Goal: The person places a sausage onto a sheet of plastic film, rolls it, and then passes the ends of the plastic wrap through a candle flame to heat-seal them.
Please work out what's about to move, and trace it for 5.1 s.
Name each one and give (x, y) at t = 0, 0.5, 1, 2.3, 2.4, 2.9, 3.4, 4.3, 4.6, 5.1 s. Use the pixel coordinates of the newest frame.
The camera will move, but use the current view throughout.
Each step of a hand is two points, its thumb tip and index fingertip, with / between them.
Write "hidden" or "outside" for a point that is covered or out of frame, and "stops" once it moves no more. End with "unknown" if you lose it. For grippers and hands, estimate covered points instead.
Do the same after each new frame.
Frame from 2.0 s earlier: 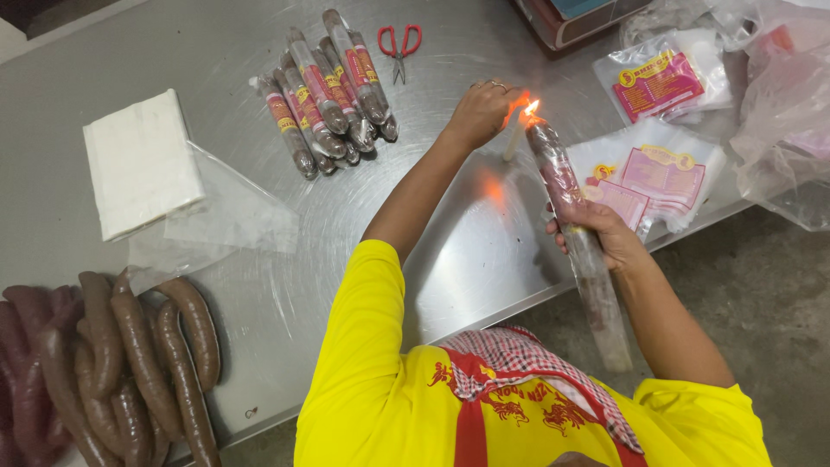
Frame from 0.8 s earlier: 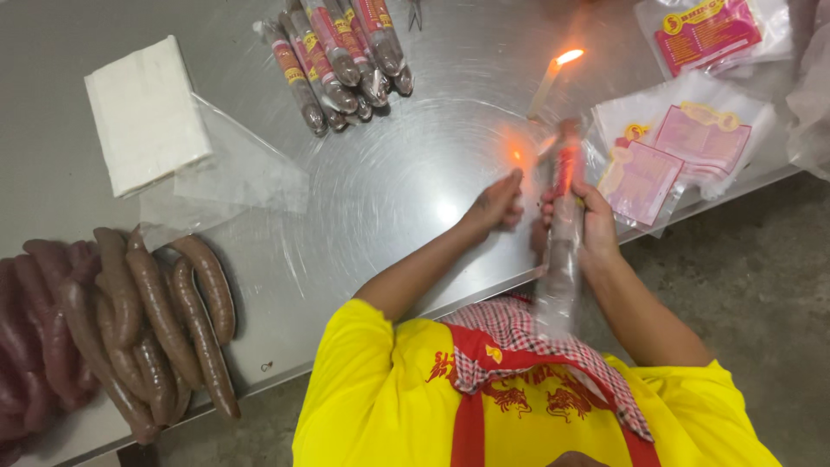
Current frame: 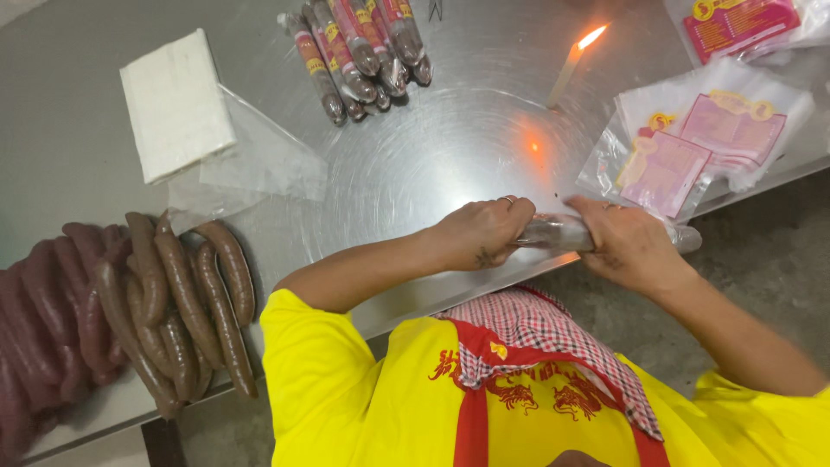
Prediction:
wrapped sausage with red and yellow label: (597, 235) (611, 259) (554, 196) (599, 176) (609, 172) (652, 122) (663, 115) (671, 110) (664, 117) (664, 118)
left hand: (512, 240)/(519, 218) (533, 360)/(538, 370) (501, 182)/(526, 214) (541, 69)/(533, 96) (548, 75)/(532, 91) (574, 13)/(544, 46) (577, 8)/(544, 40) (579, 4)/(553, 38) stops
right hand: (575, 245)/(567, 191) (585, 258)/(582, 233) (546, 248)/(536, 208) (592, 200)/(607, 147) (595, 193)/(616, 165) (645, 157)/(673, 112) (662, 147)/(697, 113) (675, 157)/(704, 119) (664, 161)/(705, 113) (659, 170)/(701, 132)

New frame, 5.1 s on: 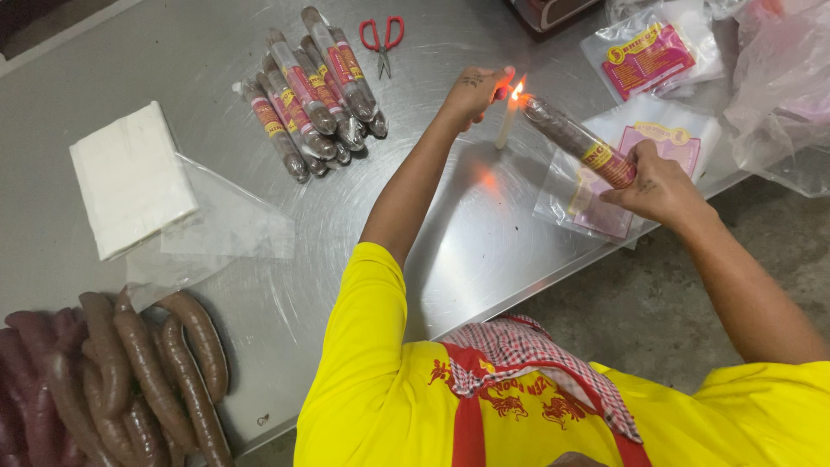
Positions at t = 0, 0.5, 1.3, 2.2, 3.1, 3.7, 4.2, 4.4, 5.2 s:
wrapped sausage with red and yellow label: (600, 157) (598, 159) (560, 220) (324, 80) hidden hidden hidden hidden hidden
clear plastic film sheet: hidden hidden hidden (233, 235) (301, 236) (378, 216) (356, 228) (363, 227) (384, 215)
clear plastic film sheet: hidden hidden hidden hidden (303, 235) (373, 218) (347, 236) (354, 241) (72, 336)
left hand: (512, 67)/(494, 98) (514, 66)/(501, 97) (517, 231)/(523, 239) (292, 293)/(290, 294) (367, 302)/(354, 279) (374, 279)/(411, 293) (347, 286)/(332, 284) (370, 285)/(375, 280) outside
right hand: (605, 202)/(634, 165) (609, 200)/(636, 167) (554, 218)/(558, 193) (355, 129)/(347, 111) (356, 256)/(351, 232) (420, 217)/(421, 215) (410, 269)/(407, 234) (391, 256)/(404, 213) (460, 207)/(459, 210)

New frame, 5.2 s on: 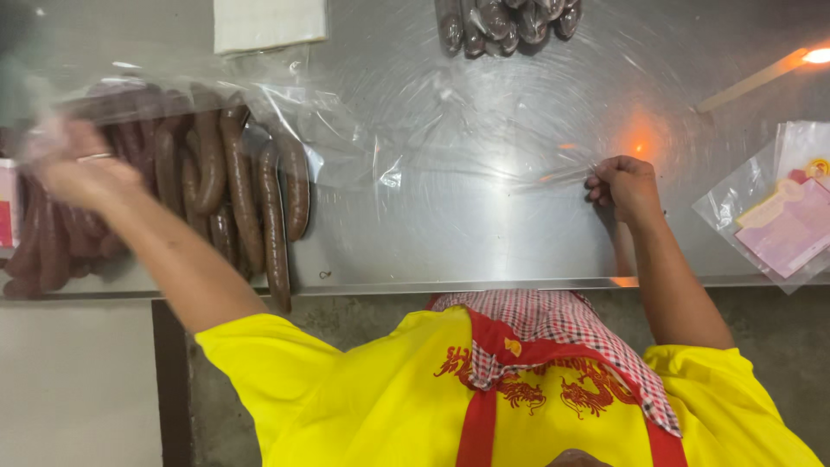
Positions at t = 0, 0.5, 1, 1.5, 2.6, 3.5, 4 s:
clear plastic film sheet: (499, 130) (523, 120) (529, 120) (522, 160) (514, 189) stops
clear plastic film sheet: (169, 123) (164, 167) (173, 148) stops
pink and yellow printed label: (782, 224) (782, 224) (782, 224) (782, 224) (752, 229) (512, 175) (508, 165)
left hand: (30, 142)/(33, 128) (210, 104)/(176, 107) (468, 146)/(463, 137) (402, 211)/(384, 196) (438, 210)/(429, 196) (471, 219)/(470, 188) (428, 225)/(423, 207)
right hand: (603, 163)/(600, 167) (606, 159)/(614, 151) (611, 161)/(641, 126) (636, 186)/(656, 175) (762, 251)/(763, 253) (541, 212)/(553, 193) (602, 223)/(627, 195)

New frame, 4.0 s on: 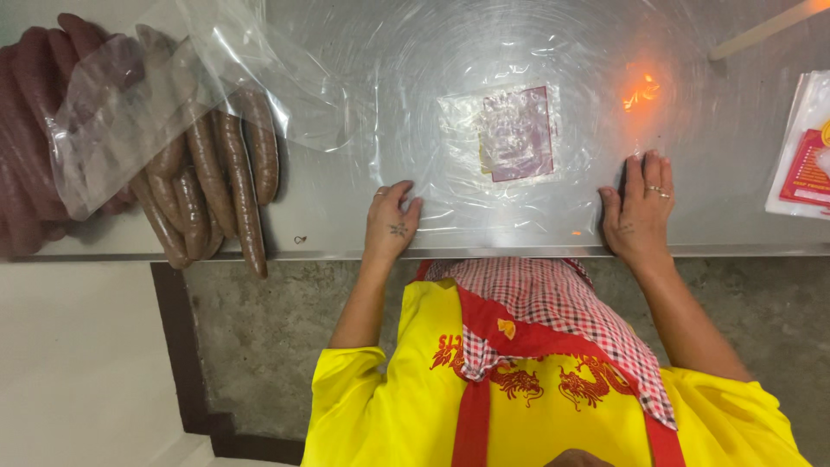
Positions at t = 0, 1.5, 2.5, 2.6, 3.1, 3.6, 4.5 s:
brown sausage: (263, 145) (226, 165) (505, 181) (501, 180) (507, 182) (506, 179) (499, 179)
clear plastic film sheet: (506, 149) (506, 149) (506, 149) (506, 149) (506, 149) (508, 140) (519, 123)
left hand: (418, 198)/(411, 178) (233, 172)/(241, 178) (462, 189)/(460, 167) (488, 186)/(488, 165) (530, 195)/(532, 179) (529, 192)/(530, 174) (452, 203)/(475, 166)
right hand: (607, 188)/(636, 158) (538, 159)/(537, 142) (558, 199)/(558, 166) (555, 198)/(556, 165) (614, 226)/(614, 211) (601, 221)/(596, 215) (562, 191)/(560, 173)

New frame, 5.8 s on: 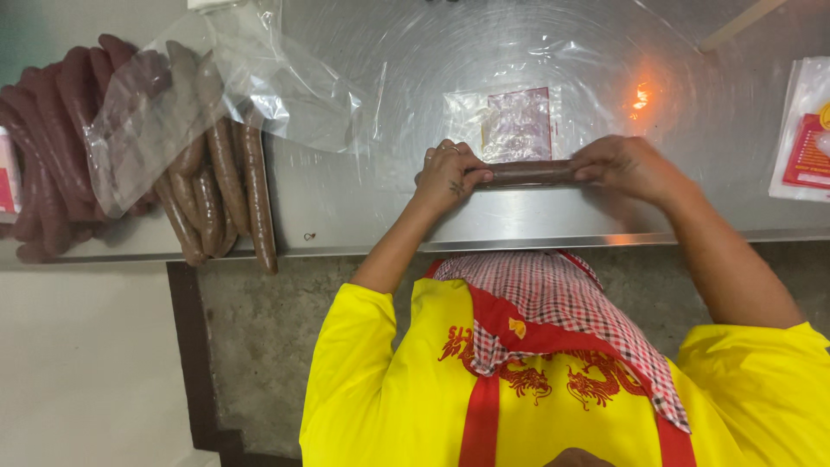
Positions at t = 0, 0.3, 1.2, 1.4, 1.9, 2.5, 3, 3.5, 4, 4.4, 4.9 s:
brown sausage: (511, 174) (507, 174) (507, 170) (509, 171) (500, 171) (495, 170) (499, 151) (499, 132) (499, 117) (502, 91) (500, 66)
clear plastic film sheet: (516, 122) (514, 120) (517, 118) (515, 119) (506, 119) (502, 124) (502, 117) (503, 116) (502, 112) (505, 89) (511, 63)
pink and yellow printed label: (504, 125) (504, 125) (504, 125) (504, 125) (504, 125) (504, 125) (495, 122) (499, 130) (501, 116) (503, 90) (495, 64)
left hand: (493, 178)/(486, 172) (492, 175)/(484, 173) (504, 182)/(497, 158) (503, 186)/(491, 160) (386, 174)/(379, 166) (476, 166)/(465, 160) (458, 110)/(439, 75) (446, 60)/(423, 23) (479, 95)/(470, 103) (470, 53)/(449, 2) (472, 54)/(475, 36)
right hand: (583, 177)/(576, 165) (608, 169)/(614, 157) (519, 172)/(534, 153) (547, 157)/(571, 153) (509, 178)/(523, 155) (513, 161)/(530, 157) (536, 106)/(548, 96) (522, 107)/(532, 107) (524, 83)/(537, 80) (549, 35)/(556, 7) (509, 74)/(505, 55)

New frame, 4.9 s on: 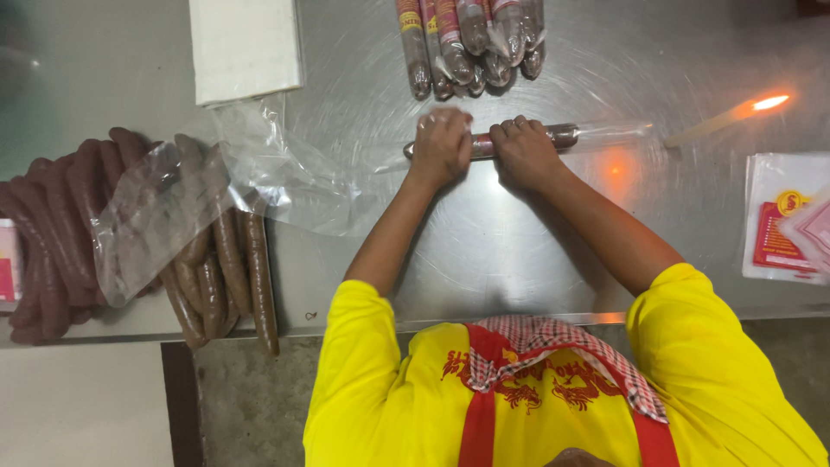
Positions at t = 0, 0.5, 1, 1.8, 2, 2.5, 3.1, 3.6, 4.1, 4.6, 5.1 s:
brown sausage: (490, 144) (510, 196) (711, 213) (749, 138) (731, 173) (721, 225) (740, 161) (666, 252) (708, 258) (771, 166) (804, 86)
clear plastic film sheet: (499, 143) (510, 196) (711, 213) (749, 138) (731, 173) (721, 225) (740, 161) (666, 252) (708, 258) (771, 166) (804, 86)
pink and yellow printed label: (485, 144) (518, 204) (717, 234) (753, 151) (736, 186) (724, 242) (743, 175) (667, 280) (704, 298) (767, 197) (801, 113)
left hand: (467, 133)/(469, 120) (437, 125)/(444, 117) (542, 197)/(544, 174) (560, 205)/(566, 197) (593, 191)/(607, 181) (674, 212)/(660, 239) (598, 159)/(609, 167) (615, 120)/(654, 81) (731, 252)/(730, 233) (640, 137)/(638, 144) (570, 101)/(586, 99)
right hand: (498, 151)/(494, 136) (517, 231)/(521, 207) (659, 235)/(672, 230) (697, 155)/(715, 146) (682, 191)/(694, 184) (679, 237)/(688, 229) (693, 178)/(703, 171) (622, 275)/(641, 262) (665, 300)/(678, 267) (683, 224)/(707, 206) (708, 151)/(739, 126)

